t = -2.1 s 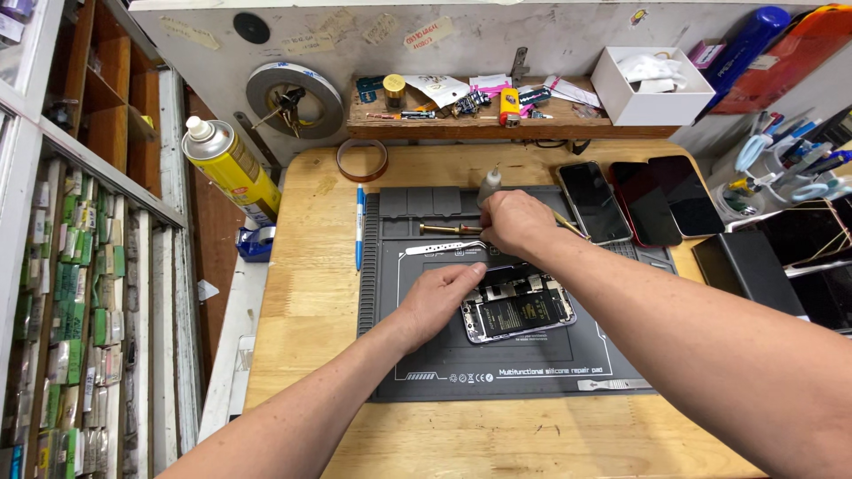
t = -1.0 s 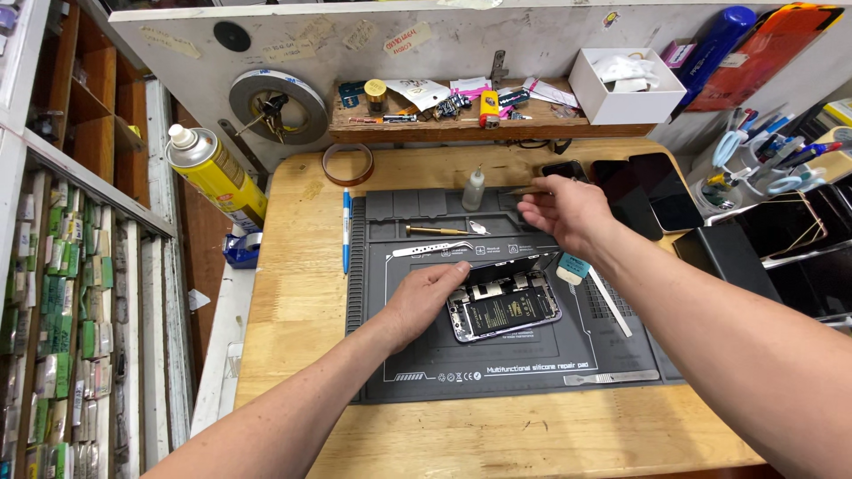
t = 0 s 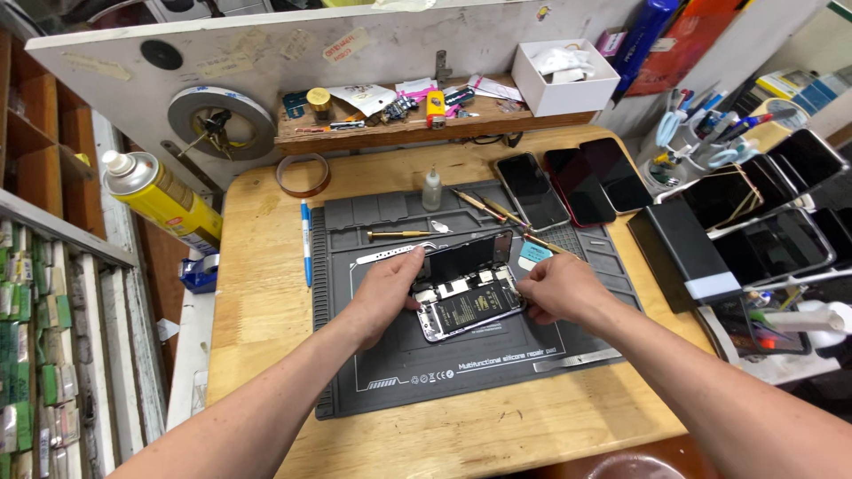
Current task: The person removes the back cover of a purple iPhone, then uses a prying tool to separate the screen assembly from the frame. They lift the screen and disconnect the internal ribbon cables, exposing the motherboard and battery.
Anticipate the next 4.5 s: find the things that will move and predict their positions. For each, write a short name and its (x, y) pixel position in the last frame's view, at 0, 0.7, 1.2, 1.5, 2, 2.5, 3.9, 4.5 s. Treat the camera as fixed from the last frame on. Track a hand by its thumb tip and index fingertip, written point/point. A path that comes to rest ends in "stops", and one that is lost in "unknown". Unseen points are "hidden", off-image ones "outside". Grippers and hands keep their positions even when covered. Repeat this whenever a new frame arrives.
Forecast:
opened purple iPhone: (467, 298) (461, 285) (450, 283) (448, 282) (451, 281) (454, 287) (441, 284) (439, 285)
bronze precision screwdriver: (547, 245) (547, 245) (530, 246) (528, 241) (550, 248) (522, 258) (465, 252) (455, 258)
left hand: (419, 249)/(433, 266) (417, 231)/(431, 244) (408, 231)/(424, 247) stops
right hand: (518, 285)/(522, 293) (485, 317)/(512, 293) (537, 256)/(543, 245) (535, 251)/(544, 245) (542, 243)/(541, 242) (508, 261)/(530, 227) (463, 260)/(473, 232) (455, 262)/(463, 241)

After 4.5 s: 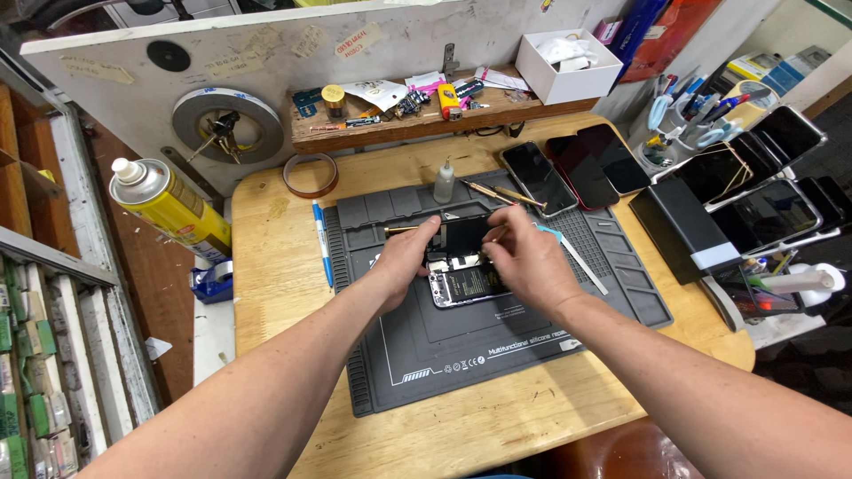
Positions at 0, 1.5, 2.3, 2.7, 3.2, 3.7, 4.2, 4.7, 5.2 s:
opened purple iPhone: (466, 273) (465, 271) (464, 275) (469, 272) (467, 272) (479, 269) stops
bronze precision screwdriver: (494, 242) (499, 238) (492, 242) (489, 244) (494, 239) (521, 220) (507, 185) (499, 186) (493, 187)
left hand: (436, 218)/(444, 231) (437, 241)/(441, 234) (434, 248)/(432, 234) (435, 249)/(433, 236) (436, 249)/(436, 242) (436, 249)/(438, 241) (444, 238)/(438, 249) stops
right hand: (488, 247)/(495, 226) (493, 243)/(499, 228) (468, 250)/(466, 237) (483, 243)/(484, 222) (485, 253)/(494, 227) (520, 214)/(530, 212) (518, 201)/(522, 188) (438, 221)/(435, 212) (508, 192)/(510, 185)

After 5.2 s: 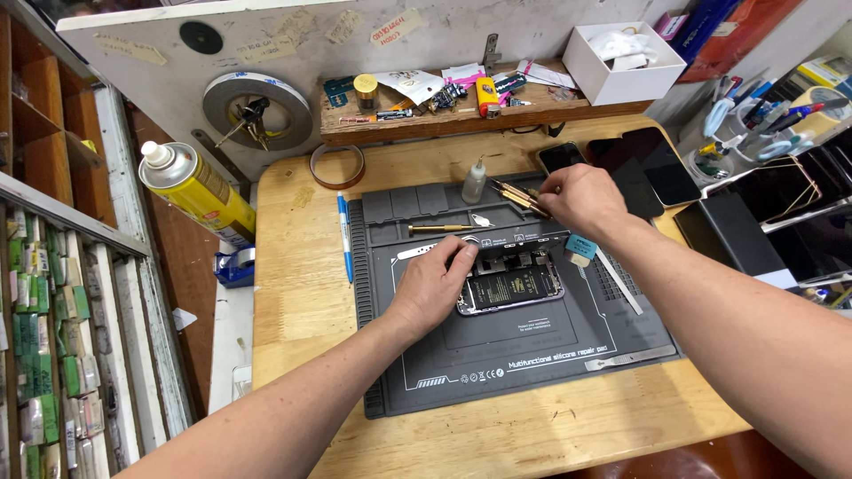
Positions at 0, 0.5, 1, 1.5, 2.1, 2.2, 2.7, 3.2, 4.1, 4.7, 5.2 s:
opened purple iPhone: (509, 282) (508, 283) (507, 283) (505, 284) (499, 286) (497, 286) stops
bronze precision screwdriver: (527, 194) (524, 192) (548, 197) (592, 186) (539, 257) (538, 256) (535, 257) hidden hidden hidden (521, 258)
left hand: (472, 248)/(469, 256) (471, 249)/(468, 260) (470, 249)/(467, 255) (465, 238)/(463, 250) (459, 258)/(461, 243) (458, 259)/(460, 245) (458, 259)/(459, 248) (468, 250)/(459, 254) (457, 231)/(464, 241) stops
right hand: (543, 200)/(546, 193) (532, 207)/(544, 210) (547, 189)/(552, 200) (618, 151)/(616, 162) (532, 252)/(535, 242) (530, 254)/(533, 246) (530, 253)/(532, 245) (510, 259)/(527, 256) (508, 255)/(502, 248) (507, 260)/(509, 248) (525, 264)/(520, 248)

